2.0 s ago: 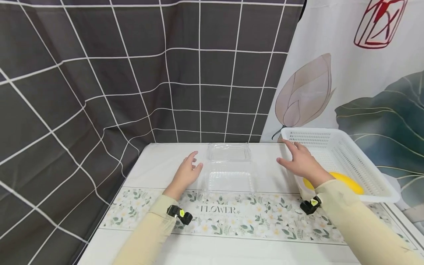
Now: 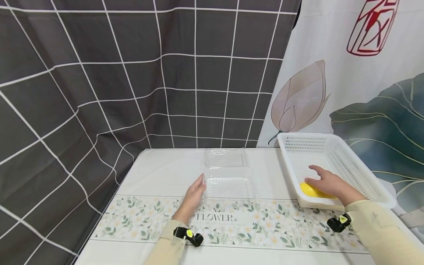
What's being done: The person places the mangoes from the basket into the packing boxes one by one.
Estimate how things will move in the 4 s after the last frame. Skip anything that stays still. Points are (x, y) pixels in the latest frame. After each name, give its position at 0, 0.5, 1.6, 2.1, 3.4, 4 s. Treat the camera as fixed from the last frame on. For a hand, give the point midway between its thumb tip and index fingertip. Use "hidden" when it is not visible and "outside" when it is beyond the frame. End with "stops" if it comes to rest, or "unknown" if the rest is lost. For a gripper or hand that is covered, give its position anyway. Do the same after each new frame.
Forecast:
large yellow mango: (317, 191) (317, 190) (314, 188) (321, 181) (291, 158) (257, 162)
right hand: (313, 174) (307, 186) (303, 191) (307, 175) (283, 149) (248, 157)

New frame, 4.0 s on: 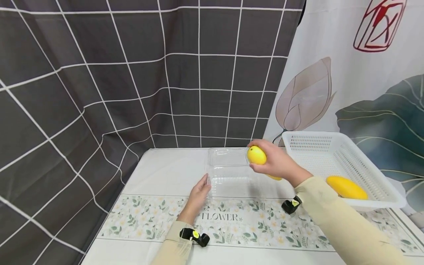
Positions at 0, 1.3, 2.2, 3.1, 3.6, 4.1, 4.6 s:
large yellow mango: (263, 160) (227, 183) (223, 187) (224, 191) (226, 191) stops
right hand: (253, 157) (218, 182) (213, 188) (214, 186) (217, 186) (232, 185) (239, 189)

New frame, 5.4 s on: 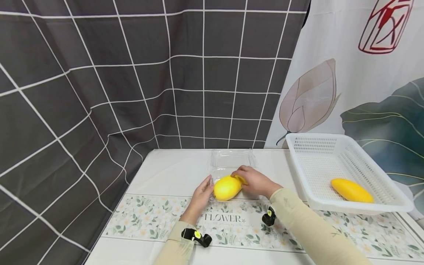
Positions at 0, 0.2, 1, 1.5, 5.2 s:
right hand: (239, 182) (238, 181) (244, 176) (290, 155) unknown

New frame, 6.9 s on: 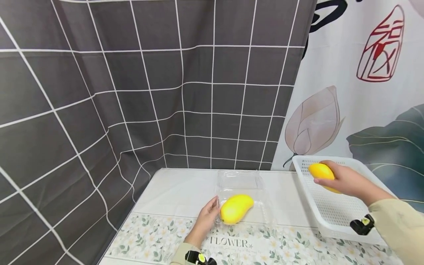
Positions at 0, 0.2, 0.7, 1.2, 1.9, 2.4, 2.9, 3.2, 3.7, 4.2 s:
slender orange-yellow mango: (325, 176) (318, 175) (304, 175) (290, 178) (270, 187) (261, 197) (255, 204) (253, 208) (252, 215) (252, 216)
right hand: (321, 173) (313, 173) (300, 175) (286, 180) (268, 188) (261, 199) (256, 206) (254, 211) (252, 219) (251, 220)

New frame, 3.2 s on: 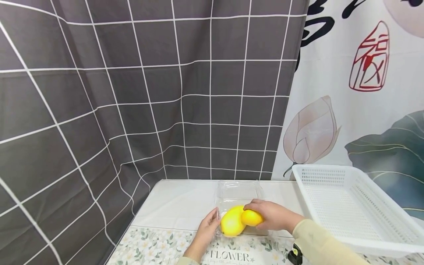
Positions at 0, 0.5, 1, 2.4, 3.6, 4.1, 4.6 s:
slender orange-yellow mango: (253, 218) (253, 225) (252, 226) (256, 229) stops
left hand: (221, 213) (221, 214) (221, 214) (222, 214) (223, 199) (221, 196) (220, 195)
right hand: (254, 220) (252, 229) (251, 230) (256, 222) (269, 200) (269, 198) (272, 197)

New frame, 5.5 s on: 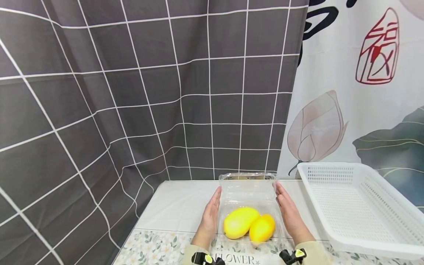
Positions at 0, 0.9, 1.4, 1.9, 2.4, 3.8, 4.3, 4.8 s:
large yellow mango: (240, 222) (240, 222) (242, 217) (242, 208) stops
slender orange-yellow mango: (262, 229) (262, 229) (262, 224) (260, 215) stops
clear plastic clamshell box: (248, 216) (249, 219) (249, 215) (250, 209) (249, 208) stops
left hand: (219, 193) (231, 195) (233, 200) (234, 202) (232, 204) (231, 222) stops
right hand: (281, 189) (274, 190) (274, 196) (273, 200) (272, 202) (278, 230) (277, 227) (278, 225)

